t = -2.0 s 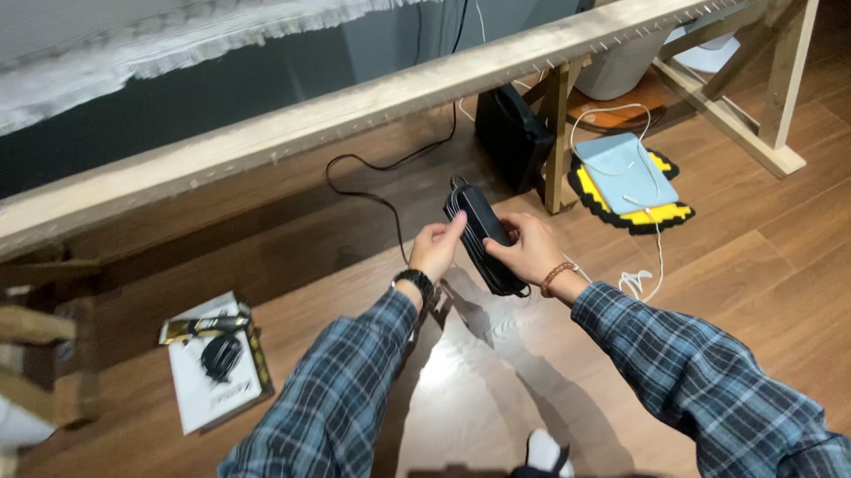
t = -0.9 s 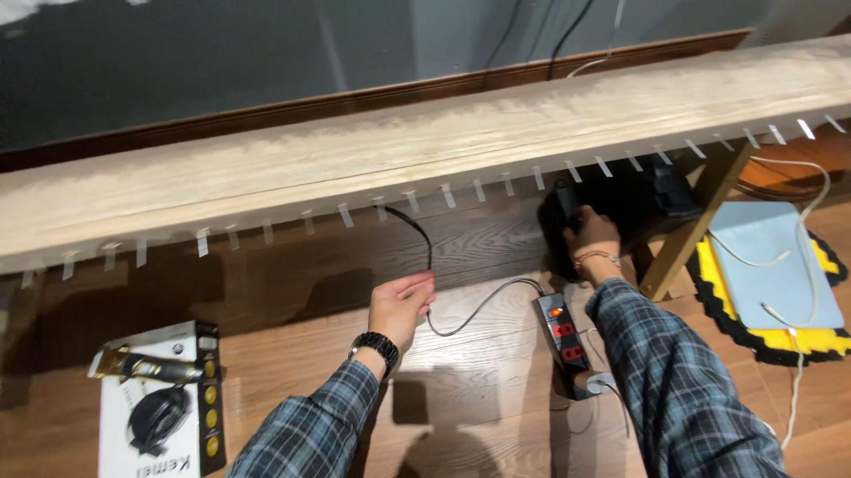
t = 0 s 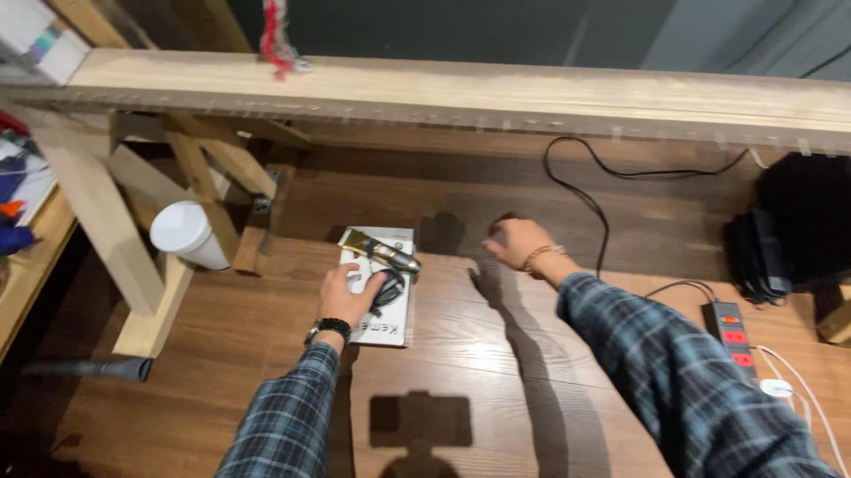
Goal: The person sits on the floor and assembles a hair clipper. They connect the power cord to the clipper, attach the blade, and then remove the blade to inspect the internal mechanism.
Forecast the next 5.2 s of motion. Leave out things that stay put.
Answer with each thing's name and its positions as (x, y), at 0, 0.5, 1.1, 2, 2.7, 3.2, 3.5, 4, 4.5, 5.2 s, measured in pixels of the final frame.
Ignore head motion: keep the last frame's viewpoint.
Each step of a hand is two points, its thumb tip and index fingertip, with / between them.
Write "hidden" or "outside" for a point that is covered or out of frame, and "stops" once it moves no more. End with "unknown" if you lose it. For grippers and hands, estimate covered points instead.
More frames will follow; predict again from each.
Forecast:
gold and black hair clipper: (380, 251) (409, 229) (486, 218) (802, 423) outside outside outside outside outside outside
black plug-in charger with thin cord: (386, 288) (386, 288) (426, 268) hidden hidden hidden hidden hidden hidden hidden
left hand: (383, 276)/(360, 272) (440, 309)/(407, 255) (453, 287)/(414, 249) (738, 367)/(709, 355) outside outside outside outside outside outside
right hand: (490, 243)/(494, 235) (419, 249)/(424, 230) (501, 218)/(485, 227) (718, 424)/(711, 335) outside outside outside outside outside outside

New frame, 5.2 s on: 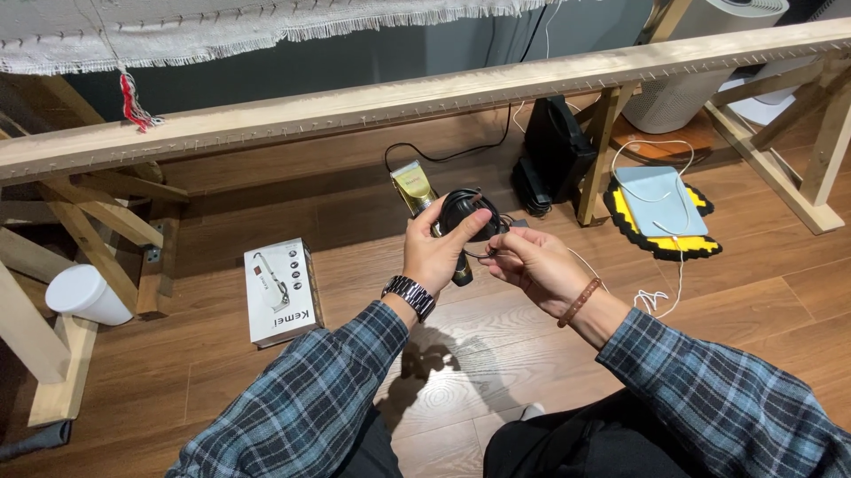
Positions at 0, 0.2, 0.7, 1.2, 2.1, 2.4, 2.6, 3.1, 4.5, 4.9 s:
gold and black hair clipper: (432, 222) (431, 218) (435, 233) (422, 231) (438, 235) (439, 236) (446, 241) (448, 246) (448, 241) (453, 247)
black plug-in charger with thin cord: (468, 216) (467, 216) (478, 222) (464, 219) (496, 231) (505, 234) (504, 236) (510, 231) (526, 206) (512, 208)
left hand: (497, 214)/(471, 191) (493, 217)/(462, 191) (498, 235)/(470, 207) (485, 218)/(464, 214) (479, 219)/(473, 215) (483, 222)/(475, 214) (487, 234)/(481, 226) (485, 243)/(481, 239) (492, 252)/(486, 235) (493, 236)/(487, 237)
right hand: (491, 245)/(496, 238) (493, 245)/(492, 244) (506, 225)/(509, 224) (496, 249)/(493, 226) (500, 229)/(504, 215) (498, 227)/(499, 220) (500, 247)/(503, 226) (514, 238)/(513, 218) (522, 225)/(532, 202) (499, 237)/(514, 189)

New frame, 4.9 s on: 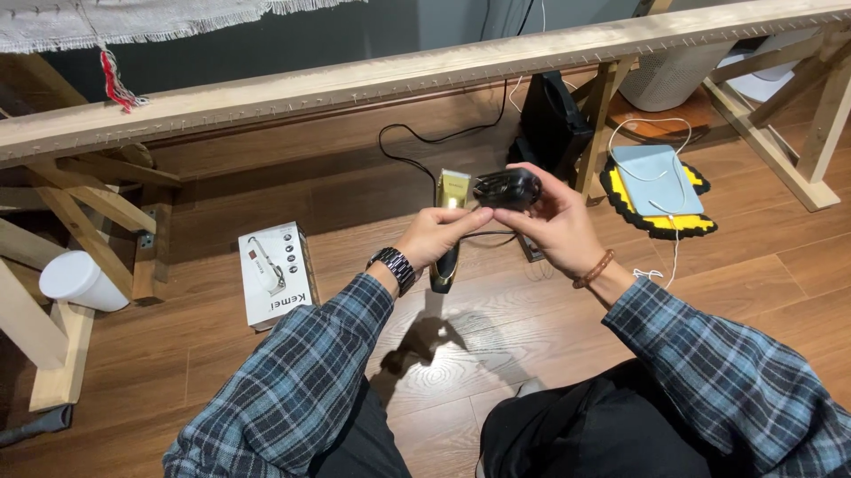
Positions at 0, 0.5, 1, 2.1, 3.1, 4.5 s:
gold and black hair clipper: (448, 230) (445, 226) (416, 182) (465, 189) (427, 196) (437, 178)
black plug-in charger with thin cord: (508, 189) (476, 221) (455, 203) (497, 225) (476, 200) (485, 185)
left hand: (489, 217)/(482, 218) (487, 219)/(477, 213) (475, 218)/(449, 185) (496, 215)/(505, 195) (481, 196)/(467, 190) (485, 197)/(474, 161)
right hand: (494, 218)/(509, 168) (507, 238)/(479, 172) (515, 237)/(492, 226) (520, 243)/(499, 200) (508, 224)/(503, 197) (494, 228)/(485, 204)

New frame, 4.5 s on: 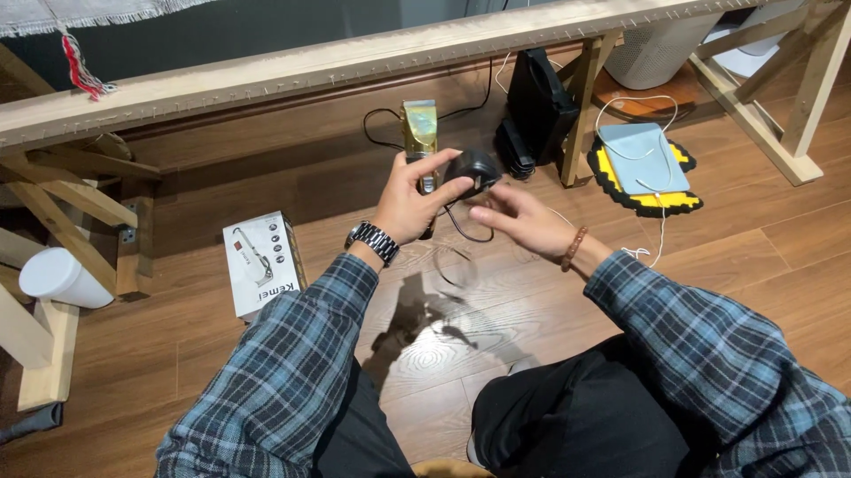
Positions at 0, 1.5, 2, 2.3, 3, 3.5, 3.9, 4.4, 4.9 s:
gold and black hair clipper: (422, 166) (446, 185) (459, 247) (419, 268) (371, 254) (337, 241) (348, 238) (351, 240) (353, 242)
black plug-in charger with thin cord: (471, 173) (470, 171) (521, 174) (593, 151) (541, 198) (534, 204) (525, 216) (520, 220) (519, 221)
left hand: (471, 185)/(459, 148) (451, 165)/(465, 156) (487, 246)/(482, 257) (450, 276)/(442, 288) (391, 269)/(391, 275) (368, 235)/(365, 239) (375, 235)/(375, 237) (377, 237)/(380, 240) (381, 237)/(384, 240)
right hand: (481, 216)/(472, 192) (499, 192)/(509, 126) (512, 194)/(514, 147) (603, 142)/(614, 129) (535, 208)/(540, 193) (530, 220)/(532, 202) (516, 225)/(534, 223) (513, 230)/(538, 225) (524, 239)/(540, 231)

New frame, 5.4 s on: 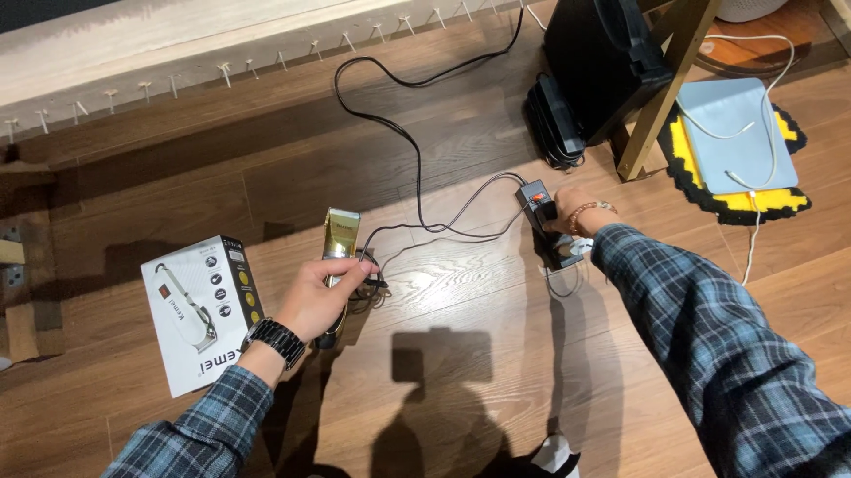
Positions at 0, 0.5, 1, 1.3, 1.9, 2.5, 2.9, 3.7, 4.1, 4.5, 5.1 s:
gold and black hair clipper: (335, 275) (337, 278) (362, 284) (371, 263) (335, 276) (394, 207) (396, 225) (376, 198) (371, 209) (374, 204) (466, 219)
left hand: (373, 268)/(375, 266) (375, 272)/(380, 272) (385, 251)/(393, 261) (394, 228)/(399, 235) (360, 242)/(372, 258) (409, 195)/(395, 182) (361, 172)/(373, 186) (368, 165)/(349, 165) (385, 180)/(363, 178) (402, 183)/(394, 180) (409, 220)/(480, 202)
right hand: (540, 238)/(561, 214) (546, 230)/(571, 212) (456, 256)/(453, 247) (449, 298)/(467, 301) (672, 345)/(646, 370) (541, 317)/(519, 317) (536, 347)/(496, 351) (515, 351)/(478, 344) (503, 343)/(468, 334) (490, 328)/(455, 325) (507, 277)/(482, 242)

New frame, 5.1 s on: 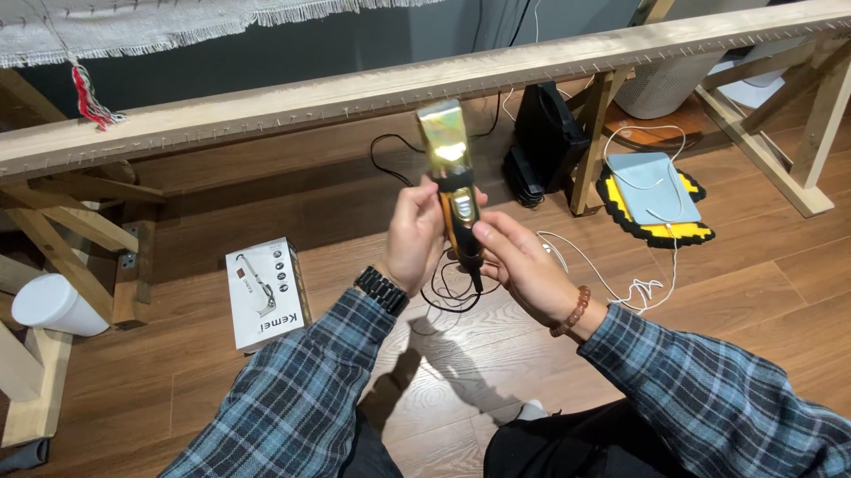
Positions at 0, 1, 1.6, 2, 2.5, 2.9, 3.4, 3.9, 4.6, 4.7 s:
gold and black hair clipper: (456, 190) (473, 217) (470, 214) (477, 216) (474, 216) (472, 216) (464, 218) (467, 221) (470, 215) (471, 215)
left hand: (422, 180)/(464, 177) (446, 187)/(498, 225) (441, 187)/(498, 222) (458, 193)/(500, 227) (447, 191)/(500, 228) (444, 194)/(498, 227) (435, 188)/(485, 189) (426, 183)/(481, 185) (483, 212)/(487, 199) (478, 208)/(487, 201)
right hand: (482, 230)/(468, 217) (518, 208)/(462, 243) (515, 207)/(459, 241) (486, 216)/(464, 258) (520, 204)/(461, 251) (521, 206)/(462, 248) (489, 230)/(464, 229) (472, 237)/(466, 229) (469, 249)/(475, 229) (469, 245)/(475, 228)

